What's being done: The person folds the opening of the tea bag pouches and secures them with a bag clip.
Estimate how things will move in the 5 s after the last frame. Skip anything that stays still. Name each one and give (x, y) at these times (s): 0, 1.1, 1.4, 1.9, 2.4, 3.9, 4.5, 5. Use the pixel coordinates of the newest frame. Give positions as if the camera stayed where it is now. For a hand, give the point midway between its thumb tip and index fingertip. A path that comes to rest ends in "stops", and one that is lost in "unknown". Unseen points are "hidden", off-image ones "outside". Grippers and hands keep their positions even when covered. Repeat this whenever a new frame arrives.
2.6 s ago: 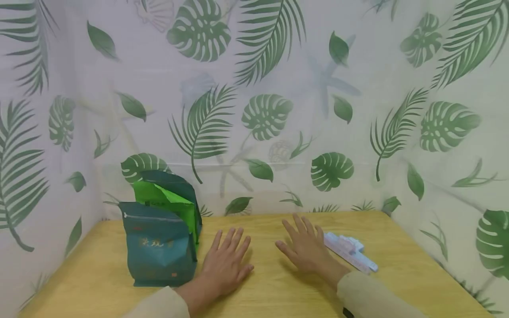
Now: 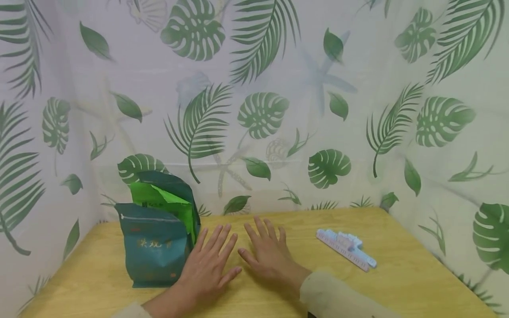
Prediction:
left hand: (248, 243) (238, 251) (233, 247) (223, 240) (215, 238) (198, 243) (184, 242) (170, 248)
right hand: (251, 230) (240, 230) (238, 230) (229, 235) (220, 237) (204, 248) (200, 253) (202, 260)

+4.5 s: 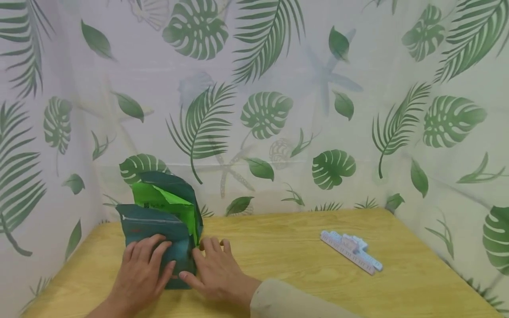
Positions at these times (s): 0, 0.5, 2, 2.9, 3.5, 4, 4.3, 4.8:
dark teal tea pouch: (159, 242) (159, 242) (161, 248) (171, 248) (182, 247) (192, 246) (198, 246) (211, 244)
left hand: (186, 244) (172, 250) (161, 258) (171, 256) (181, 254) (191, 254) (195, 253) (205, 252)
right hand: (202, 255) (204, 263) (206, 266) (216, 265) (227, 264) (237, 260) (241, 258) (254, 257)

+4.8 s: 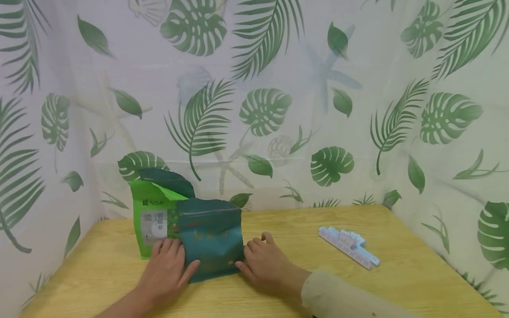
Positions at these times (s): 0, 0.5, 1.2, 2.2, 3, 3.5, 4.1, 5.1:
dark teal tea pouch: (211, 240) (223, 238) (235, 236) (243, 234) (254, 230) stops
left hand: (205, 249) (214, 247) (225, 247) (230, 243) (239, 241) (240, 240) (241, 242) (239, 245)
right hand: (253, 253) (263, 250) (270, 251) (280, 250) (287, 248) (288, 246) (288, 248) (289, 250)

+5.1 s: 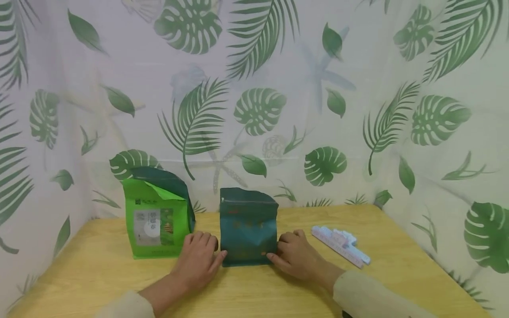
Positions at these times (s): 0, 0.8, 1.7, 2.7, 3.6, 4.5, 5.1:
left hand: (232, 244) (238, 191) (258, 193) (258, 196) stops
right hand: (282, 249) (286, 210) (276, 199) (271, 202) (290, 198) (325, 215) (337, 233)

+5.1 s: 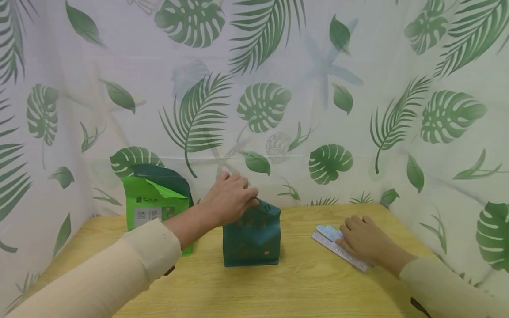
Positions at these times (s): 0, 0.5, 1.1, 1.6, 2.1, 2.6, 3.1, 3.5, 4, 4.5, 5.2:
purple bag clip: (340, 250) (338, 247) (321, 229) (310, 206) (305, 207) (304, 208) (297, 210) (285, 210) (274, 206) (267, 201) (262, 200)
left hand: (262, 198) (262, 199) (262, 199) (262, 199) (263, 200) (262, 201) (262, 201) (263, 199) (265, 196) (265, 193) (249, 192)
right hand: (342, 233) (337, 233) (321, 217) (315, 197) (311, 198) (310, 199) (303, 201) (293, 201) (283, 197) (273, 191) (280, 200)

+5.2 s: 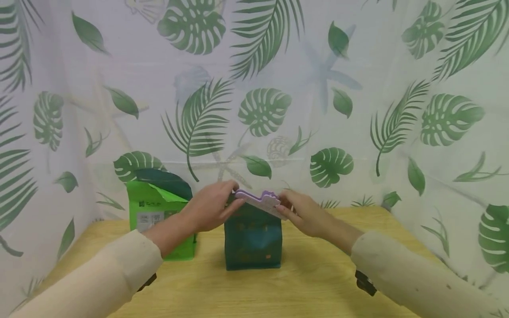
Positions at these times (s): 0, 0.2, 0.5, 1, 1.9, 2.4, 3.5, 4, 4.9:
dark teal tea pouch: (253, 233) (253, 233) (253, 233) (253, 233) (253, 231) (254, 226) (254, 211) (254, 205) (252, 198)
purple bag clip: (263, 203) (263, 203) (263, 205) (263, 205) (263, 203) (263, 199) (263, 185) (262, 181) (260, 174)
left hand: (250, 195) (247, 195) (245, 201) (241, 214) (244, 234) (241, 235) (239, 229) (240, 225) (239, 216)
right hand: (281, 203) (282, 207) (286, 216) (286, 227) (286, 246) (287, 243) (285, 229) (284, 226) (281, 216)

